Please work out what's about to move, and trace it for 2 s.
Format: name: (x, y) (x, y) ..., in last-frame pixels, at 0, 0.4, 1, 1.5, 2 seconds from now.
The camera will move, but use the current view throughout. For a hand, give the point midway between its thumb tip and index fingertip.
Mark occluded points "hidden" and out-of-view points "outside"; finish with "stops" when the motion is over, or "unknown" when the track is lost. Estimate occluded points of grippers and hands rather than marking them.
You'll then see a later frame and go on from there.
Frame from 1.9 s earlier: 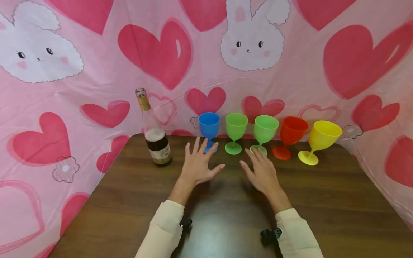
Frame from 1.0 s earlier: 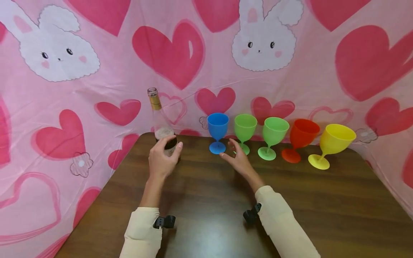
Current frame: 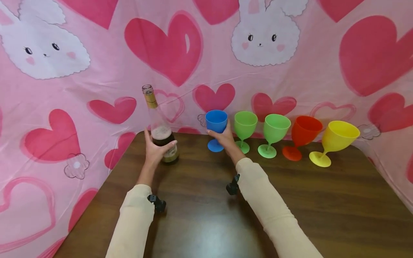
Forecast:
glass wine bottle: (161, 130) (160, 131) (161, 130) (163, 133) (172, 128)
blue plastic goblet: (216, 128) (216, 128) (217, 136) (226, 144) (243, 146)
left hand: (158, 134) (159, 133) (167, 138) (167, 140) (174, 137)
right hand: (218, 123) (217, 120) (216, 130) (225, 138) (242, 141)

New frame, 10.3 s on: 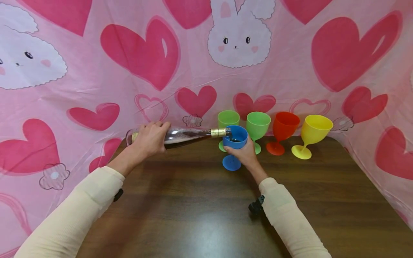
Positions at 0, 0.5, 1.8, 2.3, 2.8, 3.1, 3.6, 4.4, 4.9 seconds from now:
blue plastic goblet: (234, 145) (235, 145) (234, 145) (225, 148) (211, 149) (204, 146) (198, 139) (192, 132) (192, 132)
left hand: (166, 140) (166, 140) (172, 142) (169, 136) (170, 138) (172, 138) (171, 142) stops
right hand: (233, 139) (233, 139) (233, 139) (224, 142) (209, 142) (203, 138) (196, 132) (192, 125) (199, 124)

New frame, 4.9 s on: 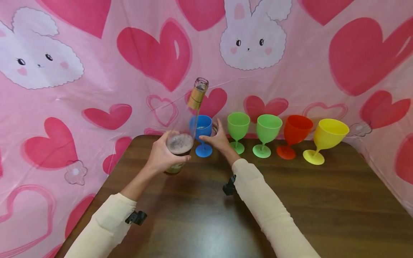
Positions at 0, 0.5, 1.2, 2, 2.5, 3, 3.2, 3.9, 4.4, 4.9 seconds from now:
glass wine bottle: (183, 135) (185, 135) (185, 136) (185, 140) (186, 140) (187, 139) (188, 140) (190, 143) (192, 146) (194, 151)
green plastic goblet: (238, 130) (238, 130) (238, 130) (237, 131) (236, 132) (237, 136) (237, 140) (240, 150) (241, 155) (242, 158)
left hand: (184, 145) (187, 146) (186, 147) (185, 150) (186, 150) (187, 150) (188, 151) (187, 154) (187, 155) (184, 160)
right hand: (209, 126) (220, 134) (248, 131) (241, 119) (237, 119) (236, 125) (236, 128) (239, 140) (240, 145) (241, 148)

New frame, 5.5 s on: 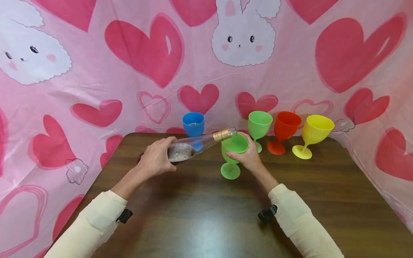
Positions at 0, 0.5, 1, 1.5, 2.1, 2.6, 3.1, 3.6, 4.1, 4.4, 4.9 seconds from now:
glass wine bottle: (185, 148) (183, 149) (182, 150) (181, 148) (181, 147) (179, 143) (176, 141) stops
left hand: (176, 155) (177, 154) (176, 154) (176, 153) (176, 151) (174, 147) (172, 146) stops

